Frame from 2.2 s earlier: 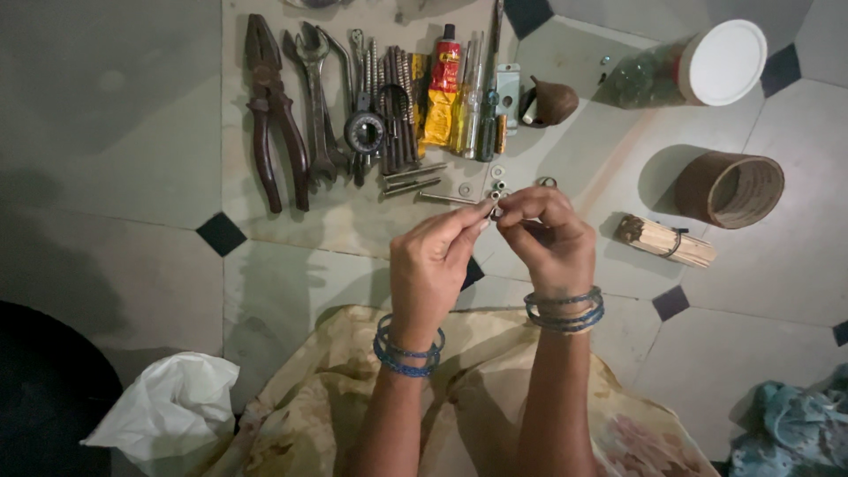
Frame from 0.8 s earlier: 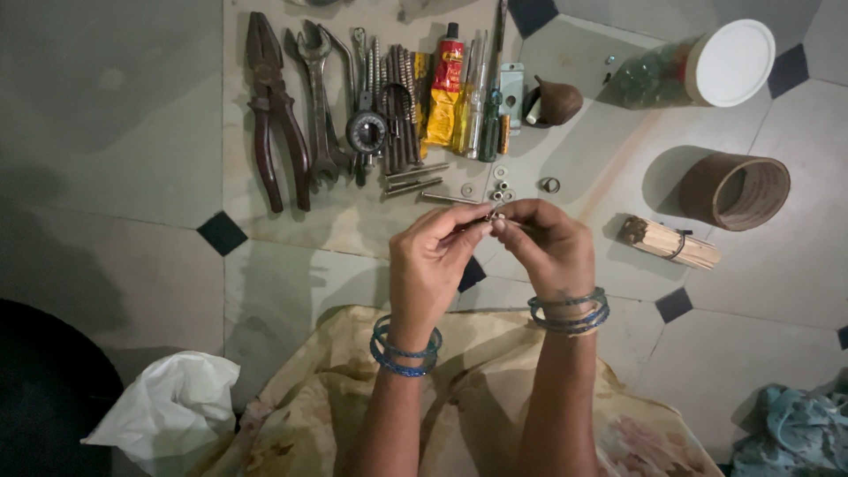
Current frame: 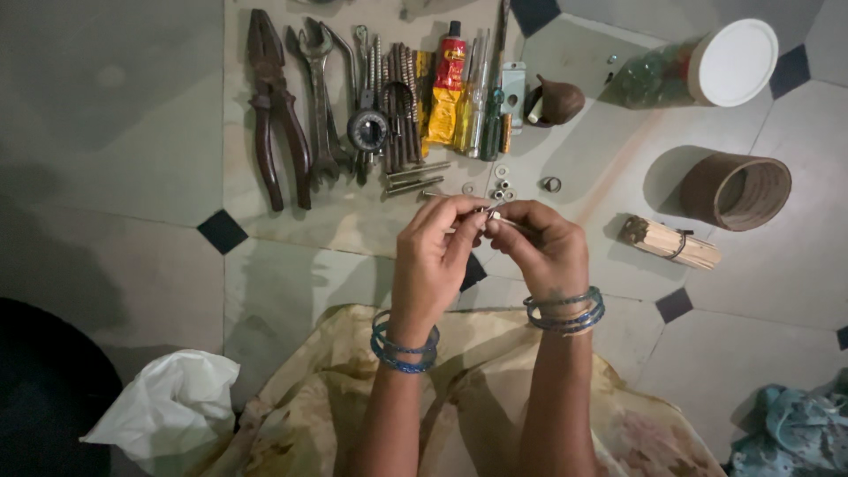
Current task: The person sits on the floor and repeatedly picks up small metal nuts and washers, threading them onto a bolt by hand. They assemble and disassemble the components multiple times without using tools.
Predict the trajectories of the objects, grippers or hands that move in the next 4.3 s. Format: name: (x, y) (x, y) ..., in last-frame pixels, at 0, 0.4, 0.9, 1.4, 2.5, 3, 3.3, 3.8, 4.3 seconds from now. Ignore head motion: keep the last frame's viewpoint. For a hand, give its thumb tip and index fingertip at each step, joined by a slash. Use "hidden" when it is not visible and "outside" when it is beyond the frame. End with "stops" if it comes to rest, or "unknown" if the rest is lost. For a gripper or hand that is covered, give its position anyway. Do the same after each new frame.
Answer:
long steel bolt: (509, 223) (486, 229) (510, 223) (512, 224) (495, 223) (498, 232) (485, 230) (504, 218) (497, 217)
small steel hex nut: (496, 216) (481, 228) (501, 218) (488, 211) (491, 223) (487, 231) (483, 229) (498, 214) (494, 215)
flat metal washer: (490, 213) (493, 214) (496, 214) (482, 209) (485, 223) (478, 227) (484, 221) (492, 211) (488, 215)
left hand: (478, 214)/(482, 203) (468, 211)/(469, 213) (481, 214)/(482, 194) (475, 220)/(470, 186) (473, 208)/(469, 207) (473, 208)/(467, 212) (467, 209)/(464, 216) (476, 217)/(484, 194) (480, 217)/(486, 201)
right hand: (496, 227)/(496, 217) (488, 232)/(483, 231) (496, 227)/(508, 207) (498, 224)/(501, 209) (504, 217)/(497, 231) (487, 236)/(495, 218) (493, 229)/(486, 232) (499, 227)/(512, 207) (500, 224)/(506, 210)

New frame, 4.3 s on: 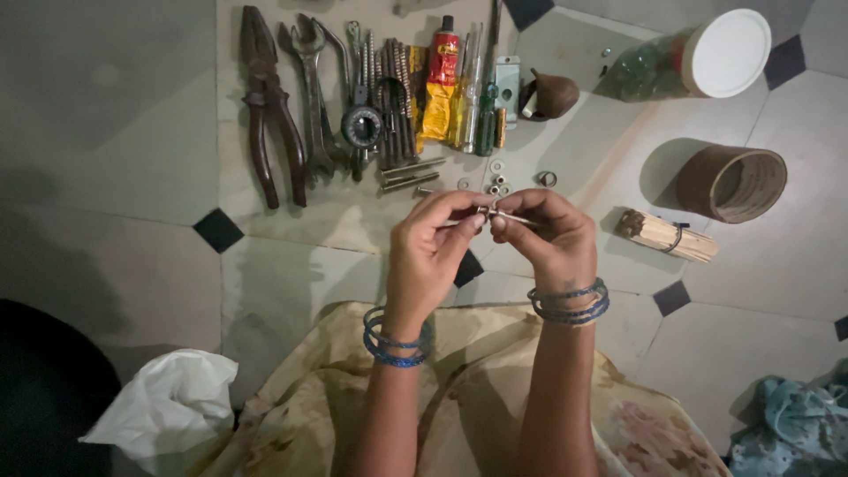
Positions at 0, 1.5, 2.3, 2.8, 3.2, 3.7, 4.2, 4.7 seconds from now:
long steel bolt: (496, 213) (501, 212) (523, 218) (509, 232) (506, 221) (496, 216) (495, 214) (503, 219)
small steel hex nut: (493, 212) (510, 211) (517, 220) (506, 231) (499, 221) (494, 216) (500, 212) (498, 219)
flat metal washer: (486, 212) hidden (505, 228) (497, 232) (492, 220) stops
left hand: (478, 214)/(484, 197) (485, 210)/(483, 201) (508, 248)/(504, 225) (493, 245)/(494, 227) (480, 228)/(484, 207) (476, 214)/(474, 198) (478, 215)/(476, 205) (470, 205)/(472, 210)
right hand: (499, 221)/(505, 207) (512, 220)/(521, 202) (532, 202)/(550, 165) (512, 227)/(510, 227) (515, 233)/(516, 210) (502, 228)/(508, 210) (505, 221)/(510, 199) (496, 226)/(506, 212)

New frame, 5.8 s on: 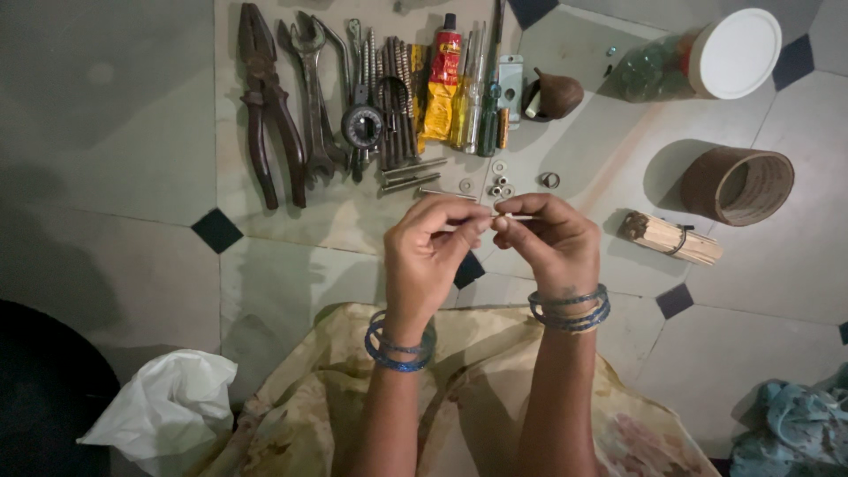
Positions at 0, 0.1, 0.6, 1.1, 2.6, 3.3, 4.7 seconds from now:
left hand: (482, 219)/(484, 209) (472, 211)/(471, 203) (472, 217)/(476, 215) (471, 204)/(471, 207) stops

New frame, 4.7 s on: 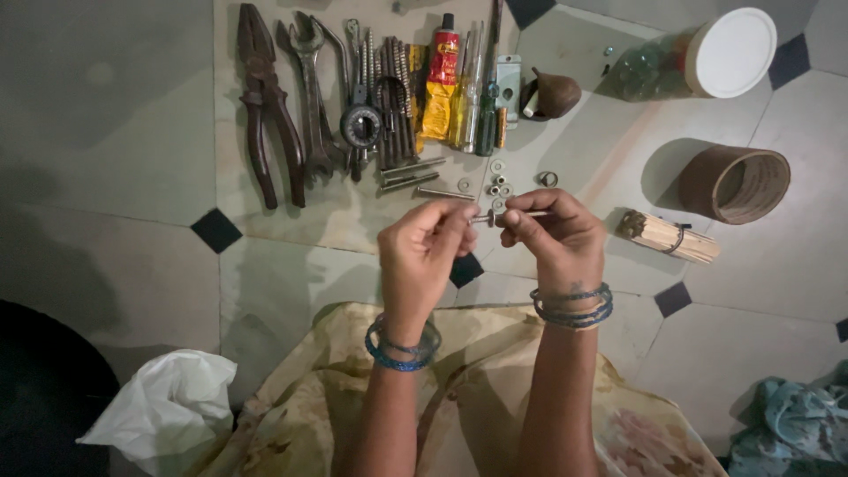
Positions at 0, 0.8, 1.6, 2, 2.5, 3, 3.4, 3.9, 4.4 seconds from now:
long steel bolt: (505, 216) (507, 211) (504, 214) (496, 207) (497, 215) (495, 220) (492, 220) (475, 192) (474, 192)
small steel hex nut: (511, 215) (512, 210) (507, 212) (507, 205) (508, 215) (519, 217) (513, 216) (494, 184) (493, 185)
flat metal washer: (492, 217) (493, 212) (483, 212) (479, 207) (481, 214) (473, 223) (474, 208) (475, 192) (483, 188)
left hand: (470, 209)/(478, 203) (472, 209)/(477, 202) (464, 208)/(468, 204) (462, 207)/(466, 201) (467, 209)/(471, 202) (487, 224)/(485, 212) (485, 225)/(486, 216) (453, 205)/(451, 196) (455, 203)/(452, 199)
right hand: (512, 214)/(515, 204) (515, 209)/(515, 201) (510, 211)/(501, 207) (520, 219)/(516, 197) (509, 215)/(500, 205) (514, 228)/(519, 211) (519, 217)/(515, 207) (507, 216)/(489, 185) (538, 199)/(530, 187)

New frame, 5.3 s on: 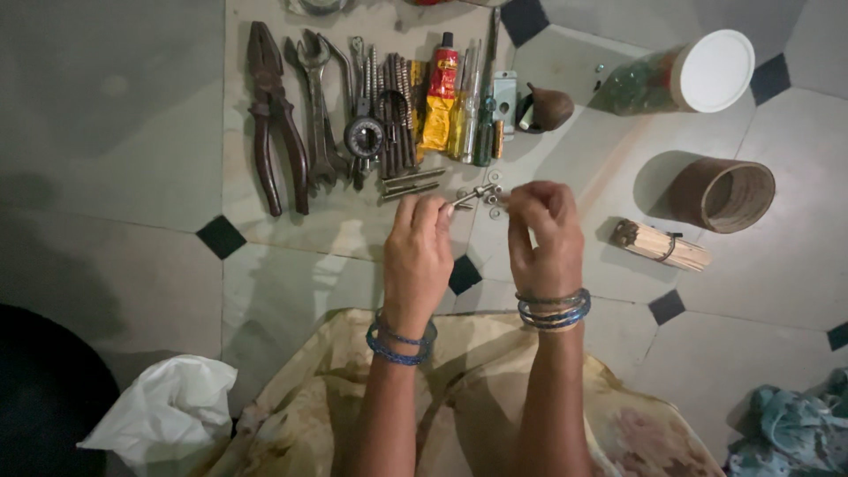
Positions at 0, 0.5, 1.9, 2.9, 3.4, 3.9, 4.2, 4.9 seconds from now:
long steel bolt: (470, 196) (471, 197) (471, 202) (468, 205) (466, 205) (497, 210) (517, 205) (483, 222)
flat metal washer: (480, 192) (484, 193) (489, 196) (487, 201) (484, 199) (485, 209) (485, 214) (489, 219)
left hand: (447, 207)/(444, 203) (447, 207)/(445, 205) (445, 209)/(444, 207) (444, 211)/(441, 210) (444, 212)/(441, 210) (476, 221)/(481, 215) (472, 222)/(478, 207) (479, 228)/(482, 214)
right hand: (519, 212)/(506, 197) (516, 220)/(491, 208) (526, 219)/(500, 207) (516, 216)/(503, 197) (504, 218)/(489, 196) (520, 202)/(512, 196) (548, 199)/(542, 188) (489, 229)/(494, 194)

